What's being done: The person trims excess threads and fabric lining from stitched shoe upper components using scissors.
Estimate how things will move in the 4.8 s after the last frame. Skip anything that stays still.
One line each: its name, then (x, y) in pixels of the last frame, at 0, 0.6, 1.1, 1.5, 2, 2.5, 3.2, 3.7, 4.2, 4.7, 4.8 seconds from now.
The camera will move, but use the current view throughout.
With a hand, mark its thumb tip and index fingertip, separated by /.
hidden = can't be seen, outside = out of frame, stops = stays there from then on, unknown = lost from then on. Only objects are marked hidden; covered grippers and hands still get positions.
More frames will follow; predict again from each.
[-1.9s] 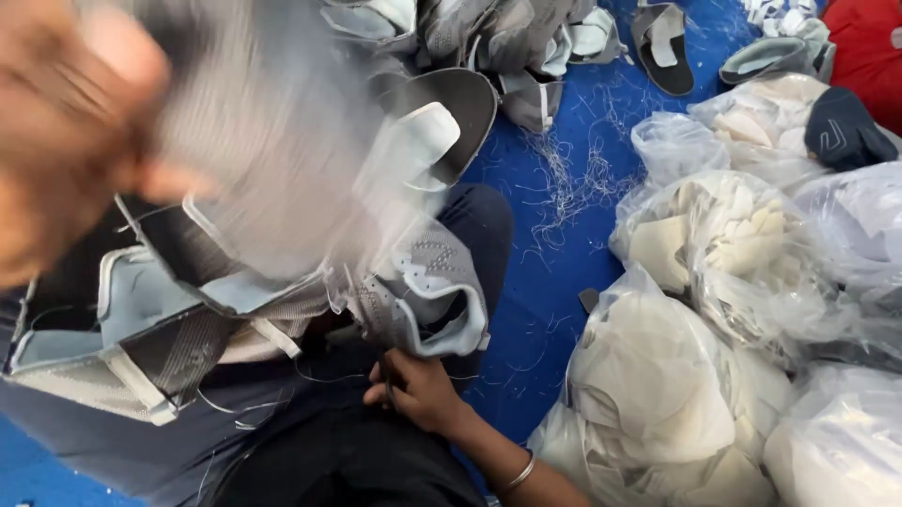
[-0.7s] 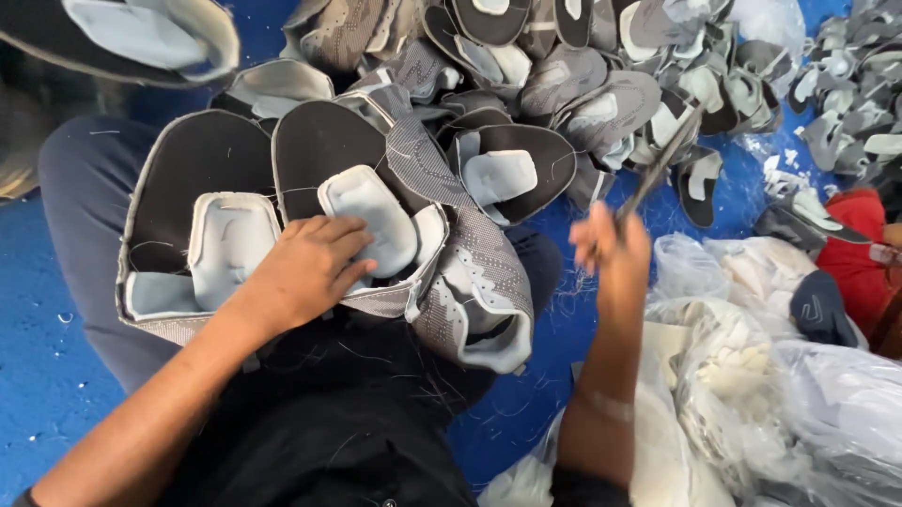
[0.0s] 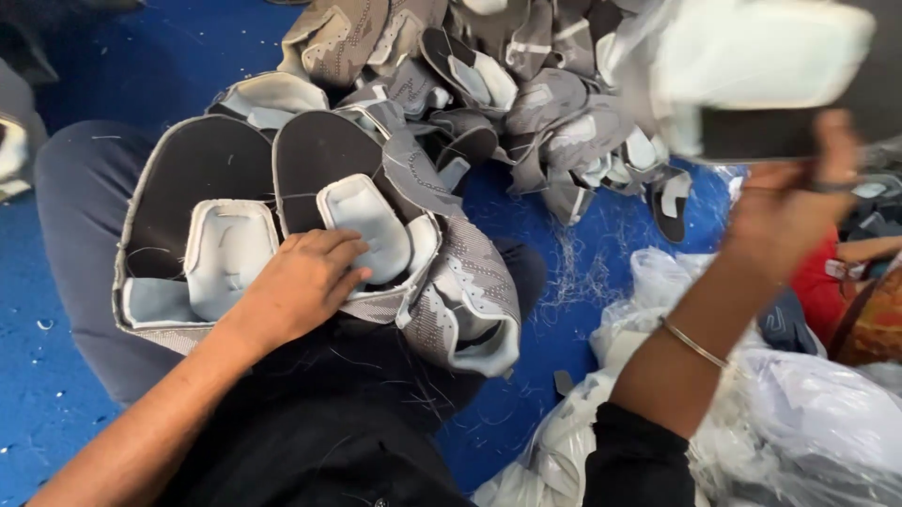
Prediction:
metal scissors: (609, 210) (585, 229) (586, 232) (547, 230) (514, 230) (459, 277) (478, 256) (494, 252) (440, 340) (426, 320) (428, 311)
gray knit shoe upper: (747, 77) (441, 257) (443, 266) (383, 267) (393, 266) (386, 270) (377, 259) (385, 254) (381, 235) stops
gray shoe upper with black lining: (352, 218) (380, 148) stops
left hand: (366, 279)/(368, 249) (348, 253)/(363, 232) (356, 252)/(364, 236) (321, 227)/(335, 191) (338, 254)/(337, 218) (388, 304)/(382, 235) (380, 290)/(400, 282) (410, 296)/(413, 285) (382, 272)/(378, 269) (379, 266)/(379, 262) (378, 266)/(378, 263)
right hand: (818, 122)/(816, 122) (506, 249)/(517, 237) (504, 267)/(510, 248) (519, 257)/(498, 268) (476, 275)/(474, 276) (449, 312)/(460, 317) (471, 305)/(461, 313) (490, 300)/(471, 310) (511, 385)/(449, 416) (483, 352)/(430, 389) (479, 343)/(431, 376)

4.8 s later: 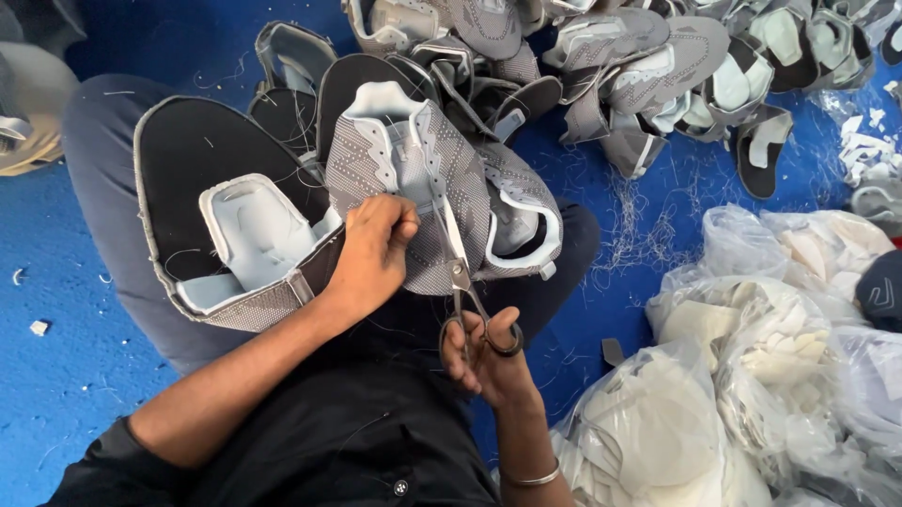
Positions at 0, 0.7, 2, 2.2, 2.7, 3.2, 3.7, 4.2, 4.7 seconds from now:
metal scissors: (459, 275) (450, 283) (432, 266) (430, 266) (430, 256) (472, 239) (482, 250) (495, 249) (485, 258)
gray knit shoe upper: (407, 186) (407, 179) (414, 175) (412, 175) (413, 170) (406, 163) (344, 82) (414, 185) (415, 186)
left hand: (407, 225)/(408, 222) (378, 215)/(404, 190) (381, 194)/(395, 184) (381, 200)/(410, 184) (387, 201)/(408, 186) (437, 287)/(431, 194) (302, 122)/(315, 102) (407, 313)/(407, 353) (426, 231)/(411, 203)
right hand: (511, 312)/(460, 342) (499, 327)/(450, 355) (486, 297)/(438, 334) (484, 297)/(437, 334) (477, 294)/(433, 324) (499, 289)/(455, 303) (491, 315)/(447, 309) (477, 287)/(451, 295) (458, 288)/(441, 299)

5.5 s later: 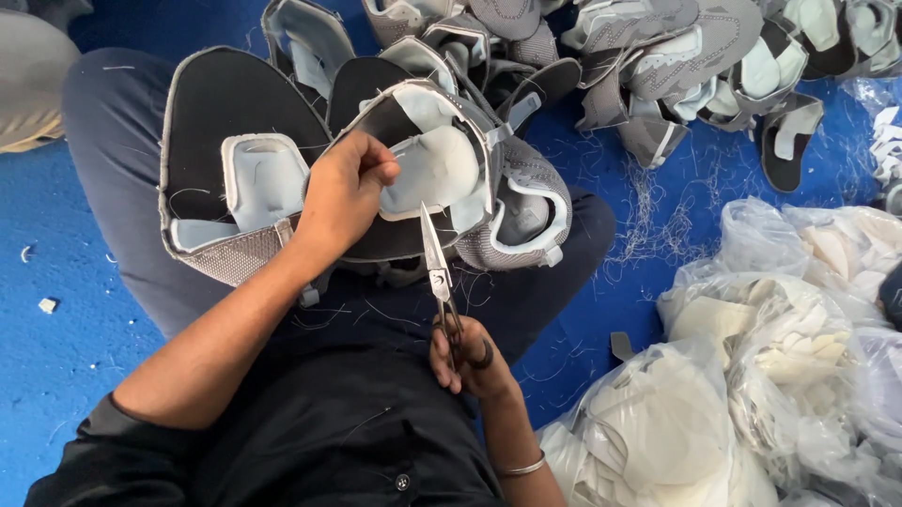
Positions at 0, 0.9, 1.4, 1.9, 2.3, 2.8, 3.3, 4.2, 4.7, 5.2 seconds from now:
metal scissors: (440, 282) (449, 269) (441, 271) (434, 271) (427, 267) (419, 255) (447, 262) (467, 263) (447, 246) (461, 248)
left hand: (386, 170)/(382, 164) (389, 197)/(392, 196) (381, 197)/(397, 189) (387, 188)/(387, 183) (387, 195)/(390, 186) (382, 174)/(385, 174) (402, 177)/(398, 158) (428, 197)/(455, 179) (428, 169)/(436, 167) (439, 168)/(459, 132)
right hand: (481, 330)/(441, 350) (493, 307)/(441, 333) (489, 309)/(439, 336) (490, 304)/(441, 336) (475, 301)/(440, 332) (473, 288)/(426, 321) (487, 298)/(444, 327) (506, 300)/(452, 323) (476, 285)/(434, 309) (485, 285)/(443, 307)

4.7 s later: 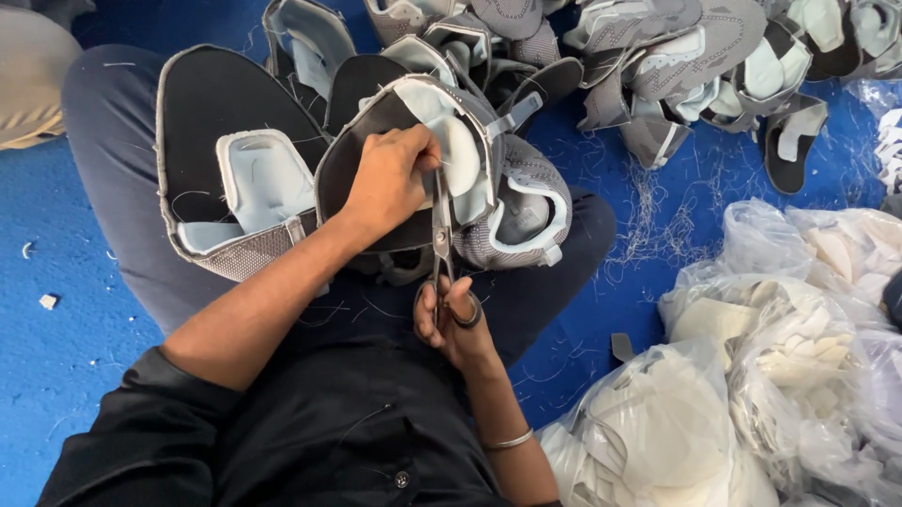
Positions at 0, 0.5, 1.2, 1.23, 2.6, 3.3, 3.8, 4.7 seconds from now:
metal scissors: (443, 241) (457, 244) (443, 242) (444, 242) (445, 266) (422, 282) (420, 267) (475, 266)
left hand: (423, 164)/(431, 161) (434, 163)/(454, 126) (435, 159)/(437, 157) (436, 160)/(437, 157) (353, 212)/(383, 204) (369, 201)/(372, 161) (373, 199)/(378, 166) (356, 180)/(358, 149)
right hand: (472, 280)/(430, 304) (482, 281)/(440, 302) (476, 275)/(430, 303) (476, 274)/(430, 303) (465, 314)/(432, 324) (411, 326)/(439, 333) (405, 309)/(448, 319) (440, 300)/(453, 310)

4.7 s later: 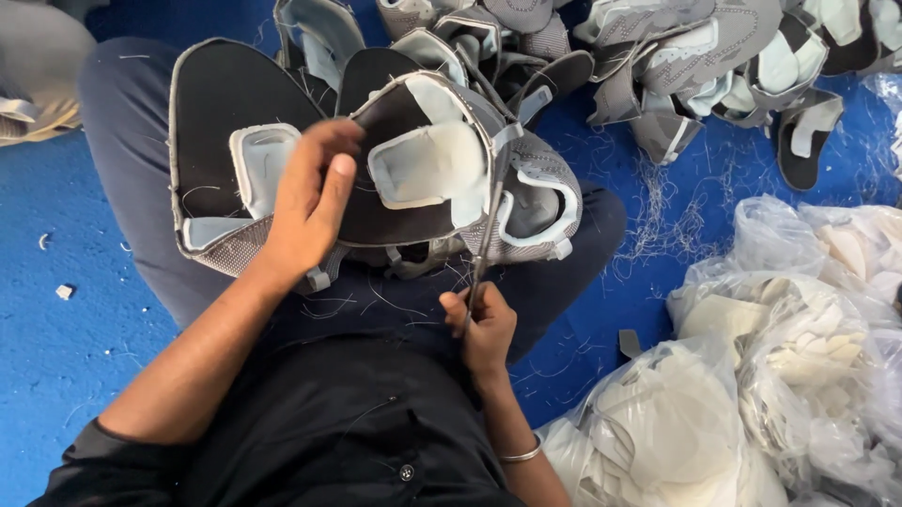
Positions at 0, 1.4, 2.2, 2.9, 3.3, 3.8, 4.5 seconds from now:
metal scissors: (481, 261) (474, 266) (541, 149) (665, 202) (588, 199) (764, 388) (632, 68)
gray knit shoe upper: (416, 161) (277, 156) (400, 214) (846, 131) (843, 142) hidden hidden
gray knit shoe upper: (534, 199) (534, 199) (534, 199) (534, 199) (481, 200) (547, 314) outside
gray shoe upper with black lining: (372, 72) (372, 72) (372, 72) (372, 72) (372, 72) (417, 131) (479, 209)
left hand: (361, 173)/(364, 141) (317, 140)/(375, 177) (401, 296)/(400, 296) (417, 282)/(415, 287) (415, 285)/(412, 287) (434, 297)/(438, 221) (508, 107)/(521, 93)
right hand: (445, 295)/(458, 305) (439, 298)/(451, 308) (484, 222)/(488, 182) (612, 218)/(612, 215) (515, 234)/(538, 227) (592, 327)/(599, 301) (677, 27)/(635, 52)

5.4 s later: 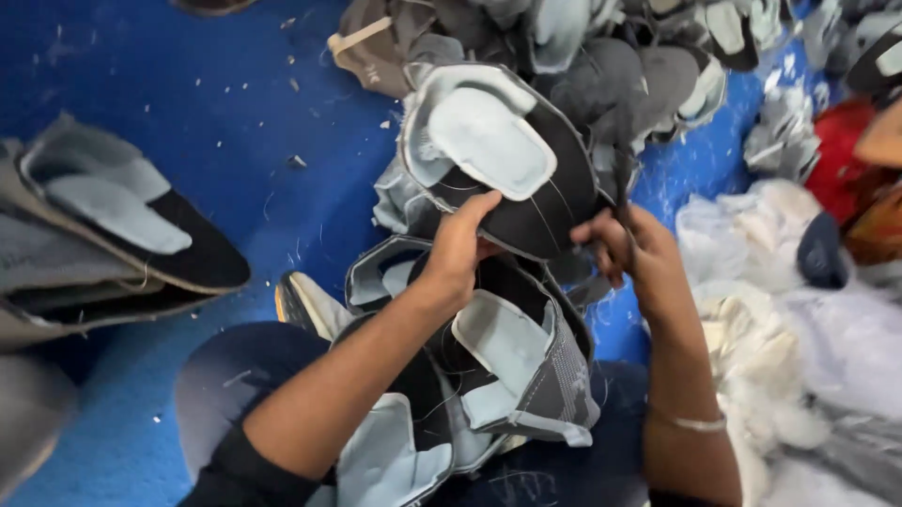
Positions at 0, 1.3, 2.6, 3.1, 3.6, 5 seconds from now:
metal scissors: (622, 197) (620, 195) (532, 218) (517, 232) (517, 235) (502, 229)
gray knit shoe upper: (496, 158) (474, 88) (442, 49) (460, 61) (463, 65) (456, 79)
left hand: (495, 194)/(516, 197) (432, 165)/(443, 160) (381, 94)/(402, 110) (380, 98)/(413, 112) (377, 85)/(405, 114) (357, 94)/(387, 77)
right hand: (612, 224)/(598, 234) (590, 229)/(565, 237) (502, 270)/(555, 265) (506, 276)/(547, 265) (505, 280)/(547, 269) (483, 277)/(529, 246)

